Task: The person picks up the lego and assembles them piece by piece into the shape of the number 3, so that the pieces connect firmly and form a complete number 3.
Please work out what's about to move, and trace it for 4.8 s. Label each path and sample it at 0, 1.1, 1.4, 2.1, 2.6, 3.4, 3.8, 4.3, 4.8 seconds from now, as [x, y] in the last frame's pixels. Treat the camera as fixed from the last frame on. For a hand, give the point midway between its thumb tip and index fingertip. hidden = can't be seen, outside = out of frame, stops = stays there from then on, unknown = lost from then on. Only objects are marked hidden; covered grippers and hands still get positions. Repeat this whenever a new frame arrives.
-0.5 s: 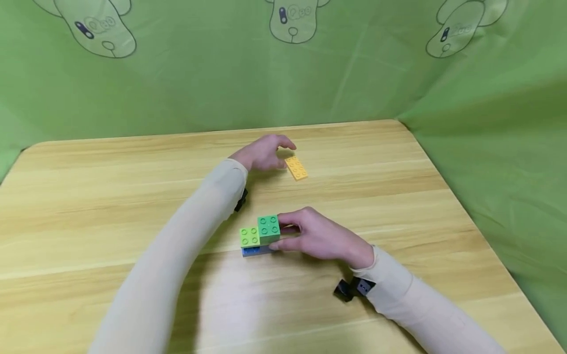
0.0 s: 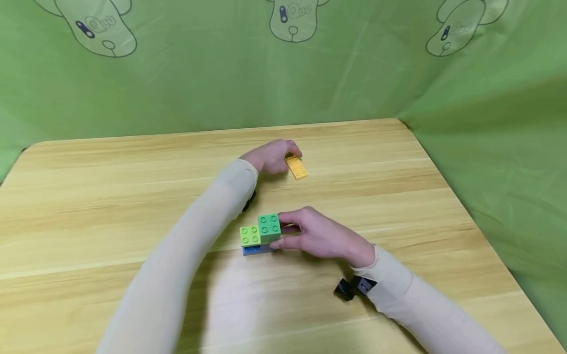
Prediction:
flat yellow lego plate: [297, 166] [292, 163] [284, 164] [271, 167] [267, 170] [257, 180] [252, 186] [246, 192] [240, 197]
left hand: [306, 162] [298, 163] [290, 165] [276, 168] [275, 171] [263, 182] [257, 187] [250, 195] [245, 198]

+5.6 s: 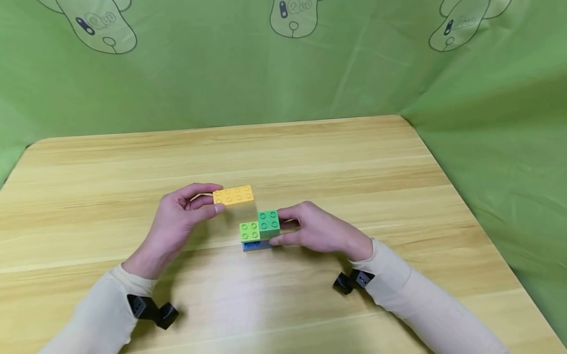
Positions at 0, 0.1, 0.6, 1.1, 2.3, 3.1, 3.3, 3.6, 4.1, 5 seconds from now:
flat yellow lego plate: [233, 196] [233, 198] [232, 199] [229, 199] [236, 208] [256, 213] [257, 214] [255, 217] stops
left hand: [238, 199] [237, 200] [237, 203] [233, 203] [238, 212] [259, 216] [261, 216] [259, 218] [262, 222] [262, 222]
right hand: [281, 235] [281, 235] [281, 235] [281, 236] [280, 235] [279, 233] [280, 232] [279, 233] [279, 234] [282, 220]

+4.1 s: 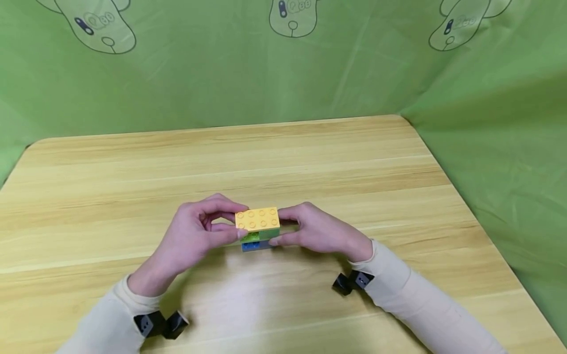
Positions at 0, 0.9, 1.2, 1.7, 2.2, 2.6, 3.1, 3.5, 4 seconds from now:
flat yellow lego plate: [257, 219] [257, 220] [257, 220] [258, 221] [257, 220] [258, 220] [257, 216] [252, 188] [254, 171]
green and blue lego stack: [260, 237] [260, 237] [260, 237] [260, 237] [260, 237] [260, 237] [257, 237] [251, 221] [254, 208]
left hand: [261, 222] [261, 223] [261, 223] [262, 223] [262, 223] [256, 227] [258, 231] [254, 213] [256, 198]
right hand: [279, 234] [282, 220] [282, 219] [283, 220] [282, 220] [283, 221] [282, 215] [280, 187] [281, 172]

